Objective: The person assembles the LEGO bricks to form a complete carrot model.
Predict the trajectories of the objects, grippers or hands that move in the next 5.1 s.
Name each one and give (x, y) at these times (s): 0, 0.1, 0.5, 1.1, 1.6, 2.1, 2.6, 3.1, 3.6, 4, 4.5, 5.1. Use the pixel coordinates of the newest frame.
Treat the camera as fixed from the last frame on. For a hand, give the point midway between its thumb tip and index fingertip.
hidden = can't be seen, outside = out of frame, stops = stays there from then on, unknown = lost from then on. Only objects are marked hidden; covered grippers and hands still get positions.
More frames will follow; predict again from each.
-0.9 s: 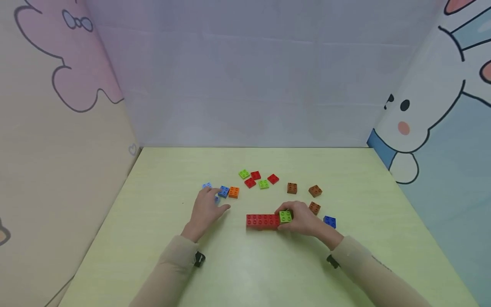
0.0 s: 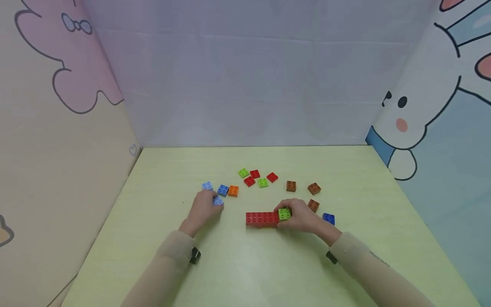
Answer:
light blue square LEGO brick: (218, 202) (222, 201) (240, 206) (248, 213) (251, 215) (251, 216) (251, 216) (251, 215) (251, 215) (251, 215) (254, 215) hidden
left hand: (220, 201) (225, 201) (243, 206) (252, 213) (254, 215) (255, 218) (256, 219) (255, 218) (255, 218) (255, 218) (264, 220) (267, 218)

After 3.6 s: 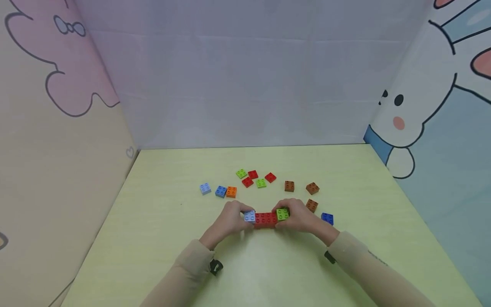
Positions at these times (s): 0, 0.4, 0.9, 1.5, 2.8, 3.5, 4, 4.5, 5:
brown square LEGO brick: (311, 206) (311, 206) (311, 206) (311, 206) (312, 205) (298, 201) (285, 196) (270, 205) (270, 212)
left hand: (254, 219) (254, 219) (263, 221) stops
right hand: (272, 219) (272, 220) (271, 220) (274, 218) (306, 205) (292, 202) (279, 197) (264, 207) (263, 215)

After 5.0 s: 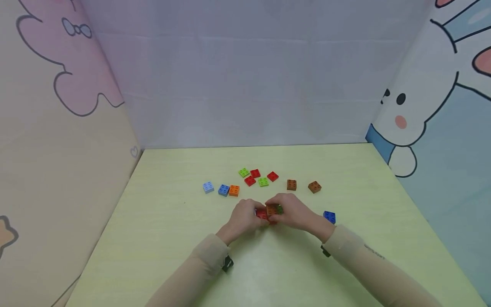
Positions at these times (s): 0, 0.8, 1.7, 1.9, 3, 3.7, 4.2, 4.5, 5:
left hand: (267, 216) (267, 217) (267, 218) (267, 218) (267, 216) (264, 209) (227, 175) (215, 178) (209, 185)

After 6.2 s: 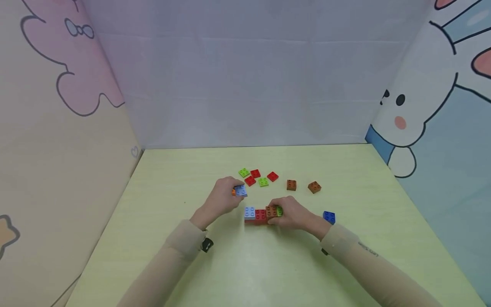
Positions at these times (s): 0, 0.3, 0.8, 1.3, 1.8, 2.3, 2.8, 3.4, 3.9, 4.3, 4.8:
light blue square LEGO brick: (240, 190) (251, 198) (259, 206) (261, 210) stops
left hand: (243, 191) (254, 199) (262, 208) (264, 213) stops
right hand: (267, 216) (267, 216) (267, 216) (267, 217) (267, 216) (266, 216) (267, 216) (267, 216) (266, 217) (268, 216) (289, 211)

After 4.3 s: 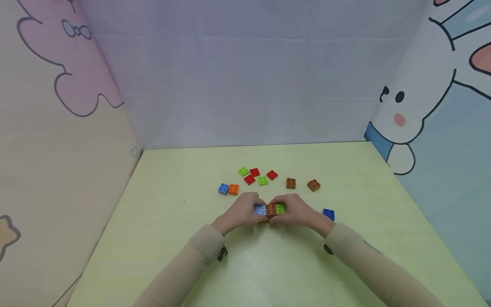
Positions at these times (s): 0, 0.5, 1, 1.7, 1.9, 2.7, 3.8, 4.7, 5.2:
dark blue square LEGO brick: (328, 214) hidden hidden (327, 214) (328, 214) (303, 200) (277, 201) stops
right hand: (268, 214) (288, 210) (309, 211) (320, 216) (321, 216) (297, 201) (272, 202) stops

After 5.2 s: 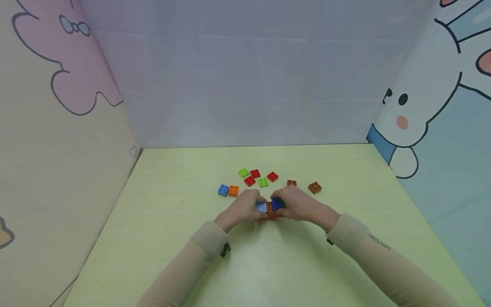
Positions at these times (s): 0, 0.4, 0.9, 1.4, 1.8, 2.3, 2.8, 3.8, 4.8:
left hand: (266, 211) (267, 211) (266, 211) (267, 210) (267, 210) (266, 210) (266, 210) (246, 191) (225, 190)

